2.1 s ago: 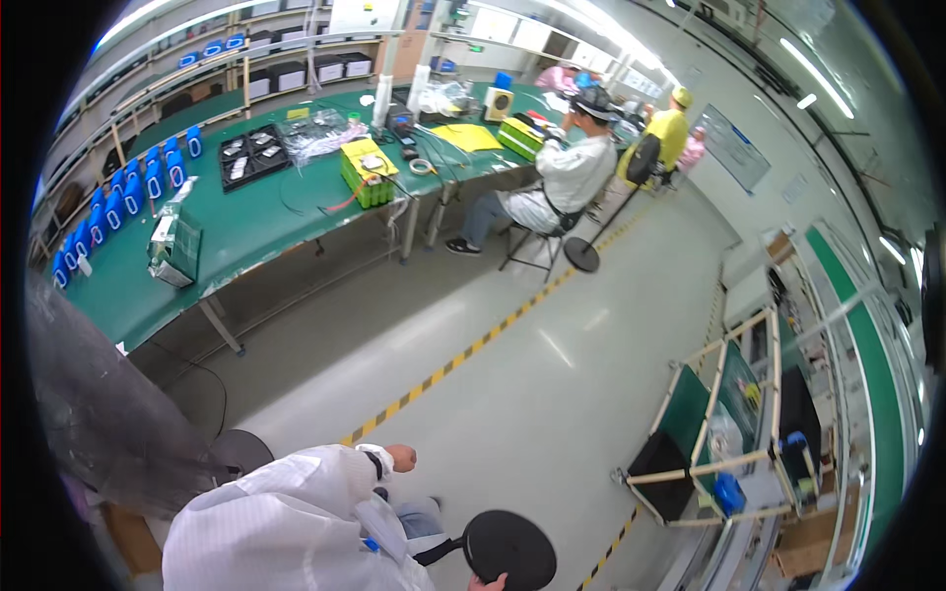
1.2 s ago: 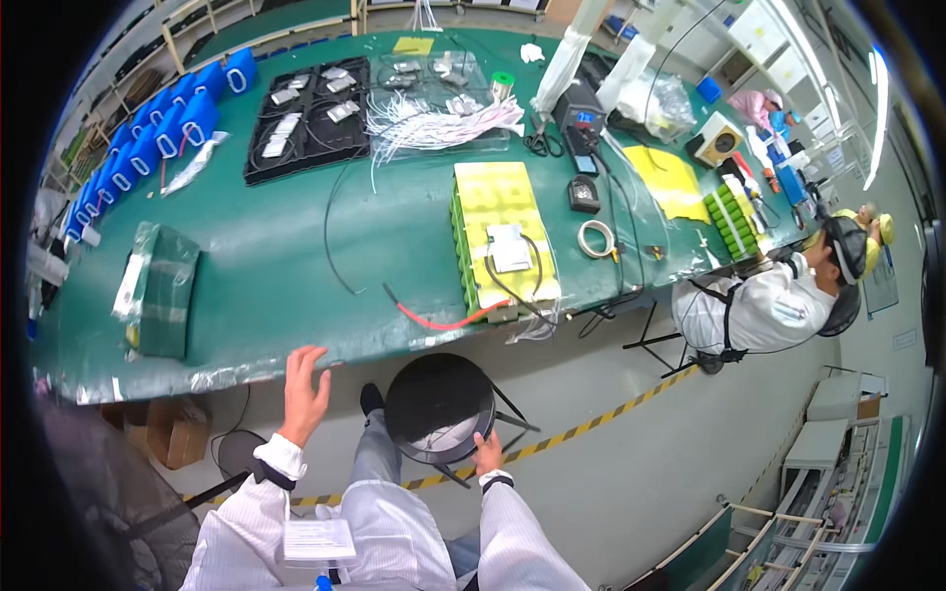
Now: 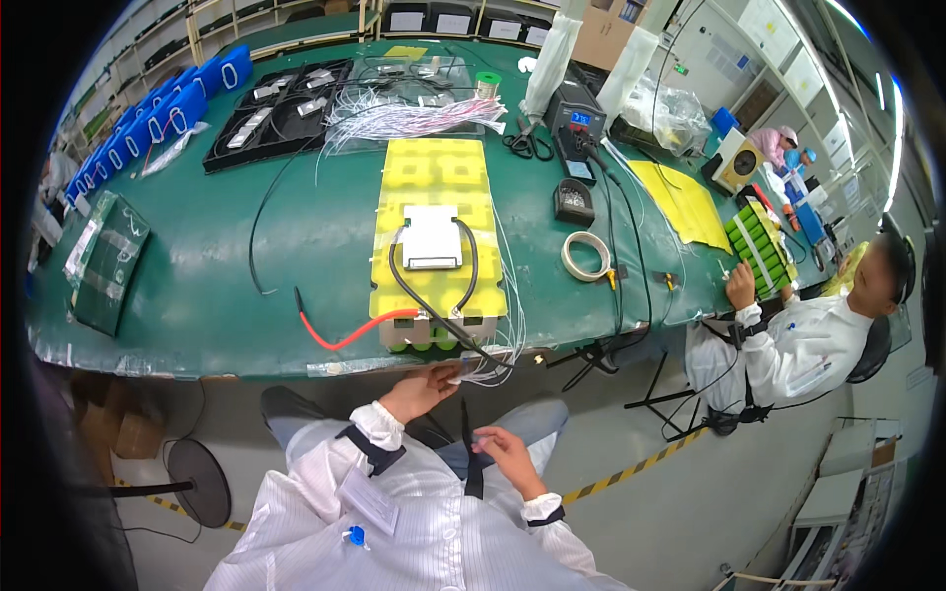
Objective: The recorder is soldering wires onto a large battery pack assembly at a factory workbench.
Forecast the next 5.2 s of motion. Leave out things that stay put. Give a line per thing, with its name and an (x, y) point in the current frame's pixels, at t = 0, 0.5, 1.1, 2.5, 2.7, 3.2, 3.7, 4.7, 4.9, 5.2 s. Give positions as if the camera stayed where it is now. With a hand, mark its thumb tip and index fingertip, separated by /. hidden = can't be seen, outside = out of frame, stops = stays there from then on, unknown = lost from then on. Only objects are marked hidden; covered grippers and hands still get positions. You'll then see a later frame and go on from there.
black round stool: (410, 463) (425, 443) stops
white wire harness with connector: (476, 371) (413, 422) (444, 435) (462, 422) (460, 422) (460, 419) (457, 418) (532, 407) (563, 406) (566, 398)
left hand: (435, 358)/(451, 359) (310, 442)/(325, 436) (396, 378)/(417, 358) (440, 435)/(441, 420) (438, 427)/(444, 423) (444, 427)/(444, 428) (423, 424)/(432, 429) (385, 438)/(384, 428) (311, 433)/(312, 425) (283, 339)/(282, 356)
right hand: (482, 442)/(477, 433) (480, 448)/(481, 443) (438, 431)/(429, 423) (452, 451)/(447, 438) (450, 451)/(446, 437) (458, 442)/(455, 432) (470, 429)/(464, 427) (508, 429)/(505, 431) (505, 436)/(503, 437) (501, 425)/(498, 426)

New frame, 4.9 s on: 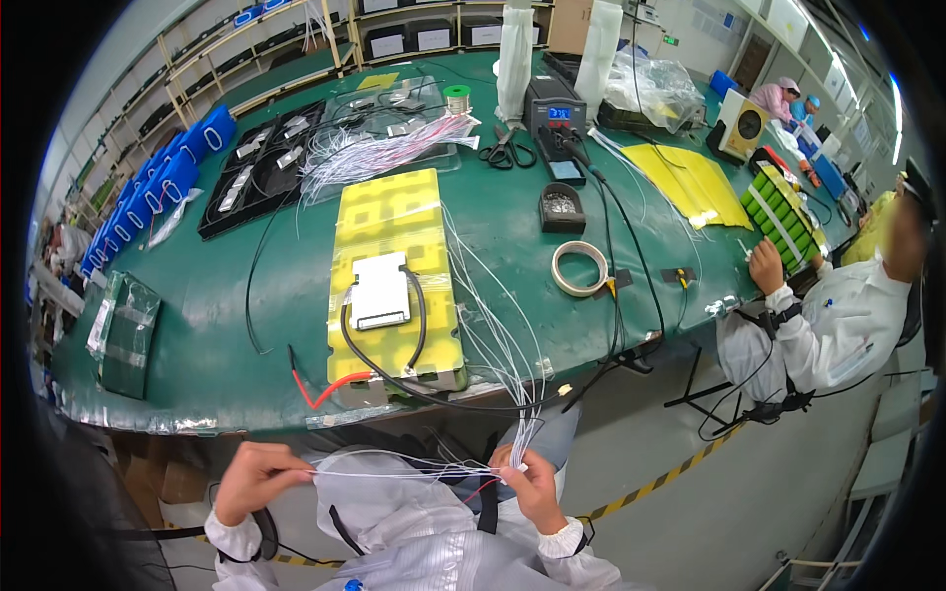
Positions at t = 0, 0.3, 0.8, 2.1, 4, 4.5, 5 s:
white wire harness with connector: (514, 464) (503, 462) (499, 470) (473, 493) (525, 436) (524, 482) (510, 481)
left hand: (307, 481)/(308, 473) (264, 402)/(267, 416) (262, 405)/(272, 404) (161, 417)/(173, 413) unknown
right hand: (504, 471)/(504, 471) (498, 461)/(496, 461) (518, 455)/(514, 456) (444, 501)/(439, 496) (516, 446)/(511, 446) (491, 448)/(496, 446) (483, 444)/(489, 444)

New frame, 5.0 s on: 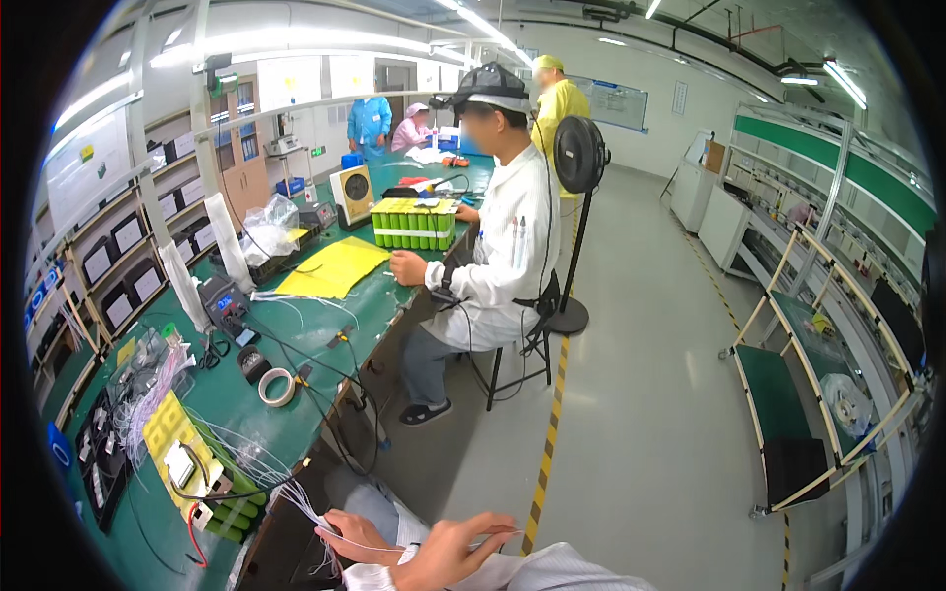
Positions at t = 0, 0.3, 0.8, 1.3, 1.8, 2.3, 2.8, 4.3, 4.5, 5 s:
white wire harness with connector: (321, 525) (324, 512) (338, 515) (332, 526) (334, 536) (331, 544) (334, 558) (290, 546) stops
left hand: (502, 542)/(509, 527) (321, 558)/(313, 541) outside outside/(358, 587) outside (342, 573)/(317, 542) (330, 579)/(329, 567) (268, 568)/(269, 566) (275, 571)/(278, 573) (243, 532)/(245, 530)
right hand: (319, 530)/(328, 529) (336, 519)/(329, 529) (345, 500)/(337, 511) (331, 519)/(322, 526) (342, 527)/(334, 535) (333, 553)/(322, 550) (287, 483)/(273, 472) (279, 453)/(250, 424) (263, 480)/(224, 456) (254, 478)/(220, 442)

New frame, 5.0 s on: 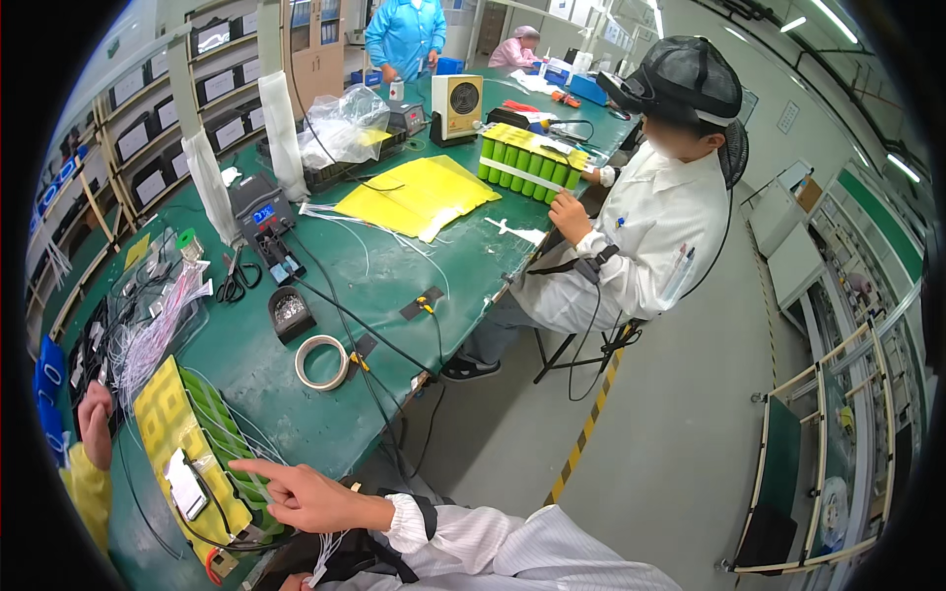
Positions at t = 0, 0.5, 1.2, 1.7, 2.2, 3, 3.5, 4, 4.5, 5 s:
white wire harness with connector: (319, 569) (322, 570) (329, 573) (356, 574) outside (356, 586) outside outside (349, 587) (334, 590)
left hand: (262, 551)/(263, 545) (202, 417)/(211, 408) (286, 556)/(287, 546) outside/(346, 584) outside outside outside outside outside outside
right hand: (283, 510)/(236, 457) (287, 516)/(236, 464) (398, 373)/(413, 314) (384, 435)/(378, 377) (359, 544)/(345, 530) outside outside stops

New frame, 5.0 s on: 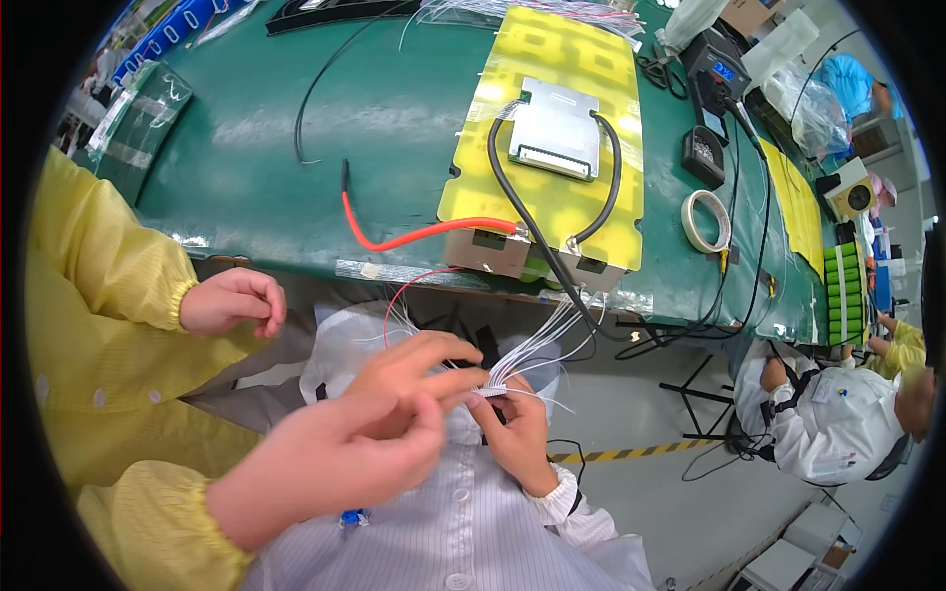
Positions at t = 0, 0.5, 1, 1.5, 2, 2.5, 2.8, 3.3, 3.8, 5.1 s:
white wire harness with connector: (491, 387) (496, 370) (482, 359) (472, 355) (469, 355) (476, 360) (479, 368) (475, 372) (477, 379) (476, 369)
left hand: (440, 411)/(460, 393) (469, 394)/(474, 379) (491, 371)/(506, 356) (521, 267)/(533, 256) (522, 18)/(528, 26) (588, 6)/(578, 21) outside (575, 26)/(566, 24) (573, 20)/(564, 16) outside
right hand: (471, 400)/(470, 387) (466, 393)/(465, 381) (461, 380)/(456, 369) (463, 372)/(455, 366) (462, 374)/(454, 369) (469, 383)/(461, 377) (473, 392)/(464, 387) (475, 397)/(465, 388) (476, 405)/(467, 393) (461, 389)/(452, 386)

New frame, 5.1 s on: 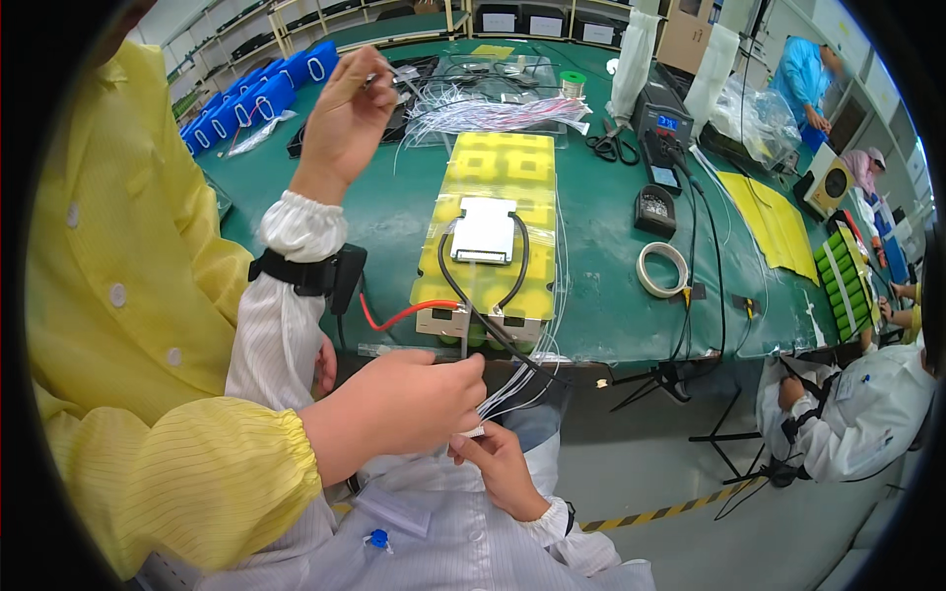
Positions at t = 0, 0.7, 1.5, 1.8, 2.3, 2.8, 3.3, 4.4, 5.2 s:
white wire harness with connector: (473, 427) (458, 430) (462, 438) (489, 453) (519, 448) (454, 420) (469, 440) stops
left hand: (425, 158)/(412, 141) (373, 431)/(374, 423) (350, 468)/(346, 460) (363, 478)/(353, 473) (351, 498)/(343, 477) (391, 408)/(417, 382) (377, 530)/(378, 515) (667, 454)/(659, 446) outside/(654, 590)
right hand: (457, 439)/(452, 439) (451, 442)/(446, 441) (596, 359)/(582, 346) (562, 224)/(565, 208) (556, 191)/(551, 200) (568, 188)/(563, 186) (662, 342)/(654, 316) (726, 298)/(725, 271) (722, 293)/(720, 269)

